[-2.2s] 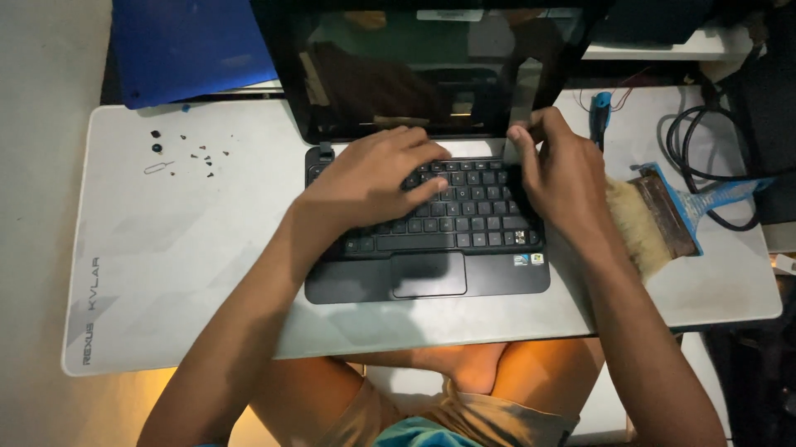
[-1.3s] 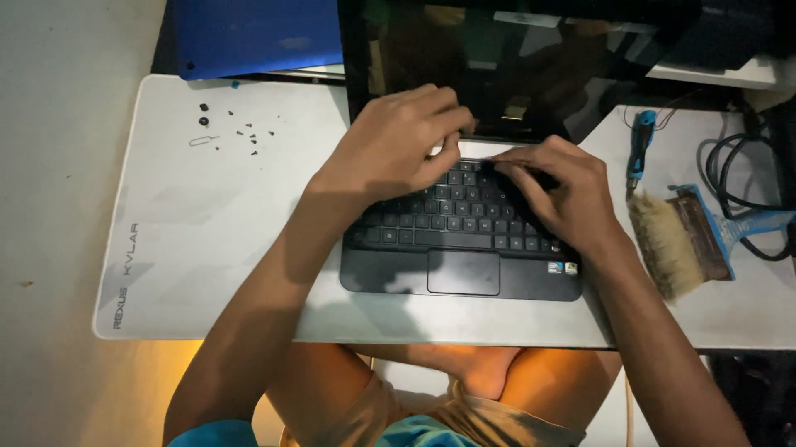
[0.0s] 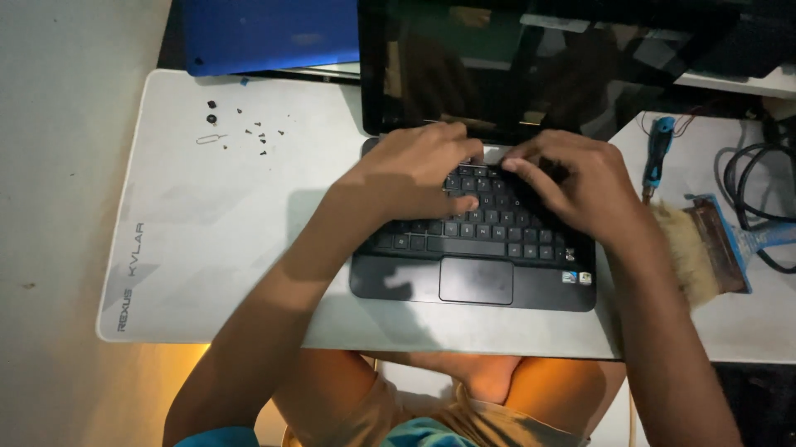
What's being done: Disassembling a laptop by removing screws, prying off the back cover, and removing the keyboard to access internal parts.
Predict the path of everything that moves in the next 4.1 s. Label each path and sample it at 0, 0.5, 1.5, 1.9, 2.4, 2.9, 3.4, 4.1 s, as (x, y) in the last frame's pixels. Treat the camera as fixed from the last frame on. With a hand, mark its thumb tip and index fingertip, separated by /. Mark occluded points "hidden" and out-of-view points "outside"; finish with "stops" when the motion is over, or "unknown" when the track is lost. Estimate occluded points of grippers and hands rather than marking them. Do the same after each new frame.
flat metal pry tool: (545, 163) (501, 120) (501, 164) (456, 165) (442, 132) (437, 104) (437, 126) (447, 128)
left hand: (470, 204)/(471, 159) (482, 211)/(477, 162) (379, 145)/(382, 156) (372, 142)/(383, 155) (374, 139)/(380, 155) (401, 140)/(402, 143) (382, 130)/(379, 132) (368, 143)/(351, 157)
right hand: (512, 163)/(521, 175) (500, 151)/(509, 159) (463, 165)/(456, 152) (439, 169)/(427, 159) (430, 160)/(435, 146) (413, 157)/(442, 169) (418, 154)/(428, 151) (417, 157)/(422, 161)

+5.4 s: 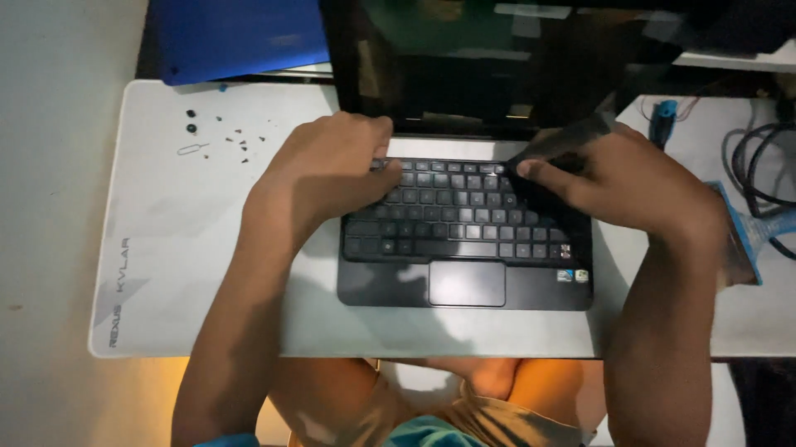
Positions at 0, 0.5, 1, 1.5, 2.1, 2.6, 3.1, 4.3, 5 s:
black laptop keyboard: (463, 211) (463, 211) (463, 211) (463, 212) (464, 210) (462, 207) (465, 207) (481, 182) (501, 168)
flat metal pry tool: (562, 140) (535, 155) (523, 134) (534, 115) (532, 114) (585, 120) (538, 227) (598, 225) (703, 281)
left hand: (386, 167)/(366, 167) (416, 179)/(370, 160) (417, 186)/(370, 174) (428, 275)/(461, 160) (427, 205)/(435, 160) (425, 199)/(437, 157) (424, 192)/(435, 160) (415, 214)/(432, 172) (435, 189)/(429, 163)
right hand: (539, 172)/(536, 170) (527, 176)/(525, 164) (524, 165)/(523, 158) (524, 152)/(528, 154) (522, 148)/(527, 147) (555, 142)/(536, 125) (530, 256)/(566, 238) (582, 227)/(599, 218) (631, 206)/(632, 233)

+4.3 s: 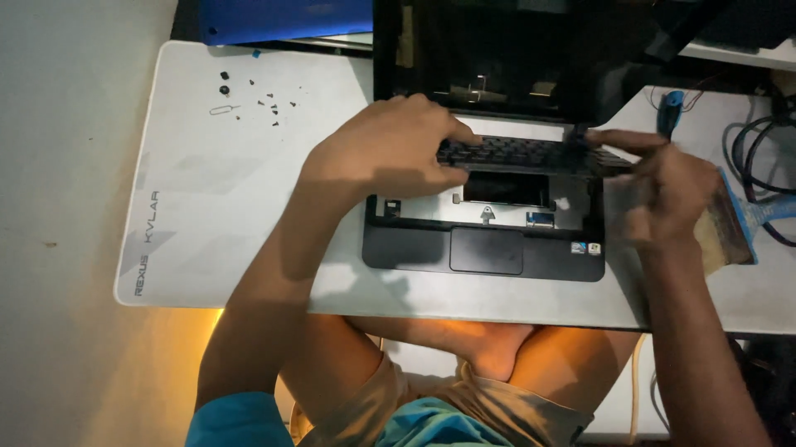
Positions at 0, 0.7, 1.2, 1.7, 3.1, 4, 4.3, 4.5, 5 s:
black laptop keyboard: (510, 155) (541, 140) (537, 133) (533, 126) (534, 138) (534, 139) (533, 148) (534, 150) (546, 131)
flat metal pry tool: (628, 192) (727, 250) (675, 187) (667, 186) (602, 204) (634, 190) (607, 208) (601, 211) (663, 199)
left hand: (451, 176)/(467, 139) (478, 147)/(470, 124) (481, 139)/(475, 121) (476, 135)/(472, 118) (474, 149)/(476, 124) (474, 147)/(473, 127) (472, 158)/(474, 131) (468, 154)/(476, 137) (467, 132)/(498, 127)
right hand: (614, 193)/(629, 188) (658, 179)/(659, 204) (636, 157)/(601, 151) (624, 161)/(597, 158) (567, 175)/(575, 157) (588, 181)/(589, 190) (575, 197)/(569, 164) (575, 187)/(572, 166) (613, 183)/(611, 177)

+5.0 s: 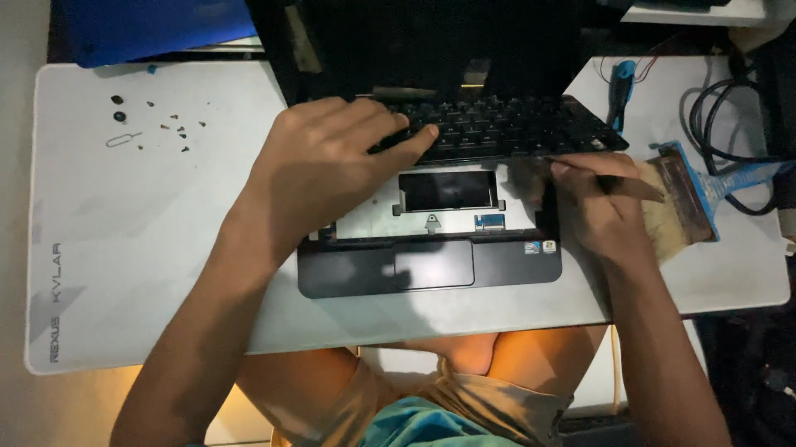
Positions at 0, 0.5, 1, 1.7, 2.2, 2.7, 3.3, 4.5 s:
black laptop keyboard: (479, 130) (480, 148) (467, 152) (470, 154) (463, 153) (453, 155) (460, 162) (313, 245)
flat metal pry tool: (616, 185) (590, 185) (533, 206) (528, 209) (525, 219) (528, 214) (533, 222) (494, 162)
left hand: (394, 138)/(426, 131) (383, 186)/(422, 141) (409, 212)/(425, 130) (414, 217)/(428, 130) (396, 229)/(425, 135) (383, 227)/(417, 135) (389, 235)/(421, 145) (295, 352)/(267, 277)
right hand: (565, 172)/(563, 166) (533, 182)/(525, 201) (525, 215)/(508, 188) (508, 215)/(514, 214) (523, 228)/(525, 224) (510, 219)/(523, 226) (513, 225)/(515, 212) (468, 157)/(441, 151)

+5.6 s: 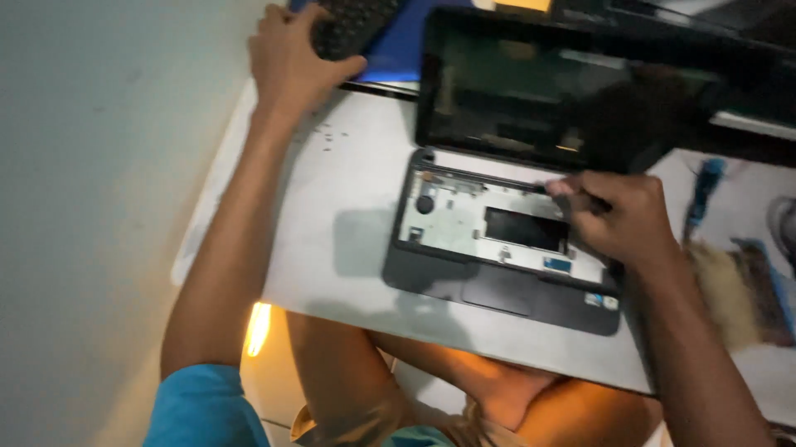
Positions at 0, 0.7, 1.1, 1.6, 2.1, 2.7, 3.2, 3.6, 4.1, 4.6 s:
black laptop keyboard: (358, 17) (338, 41) (326, 56) stops
flat metal pry tool: (585, 200) (587, 203) (489, 195) (375, 211) (370, 184) (379, 163) stops
blue and black screwdriver: (701, 196) (701, 196) (701, 196) (701, 196) (646, 173) (560, 136) (557, 147) (549, 154) (552, 160) (548, 161)
left hand: (359, 66)/(329, 21) (373, 54)/(371, 57) (512, 198)/(512, 197) (366, 197)/(354, 200) (368, 181)/(383, 170) (499, 161)/(508, 175) (497, 179)/(514, 167) (490, 183)/(506, 175) stops
right hand: (565, 195)/(564, 187) (594, 193)/(570, 174) (529, 205)/(523, 181) (695, 207)/(731, 172) (732, 165)/(728, 152) (541, 143)/(571, 94) (547, 144)/(578, 99) (538, 156)/(567, 113) (540, 162)/(564, 128) (534, 165)/(559, 131)

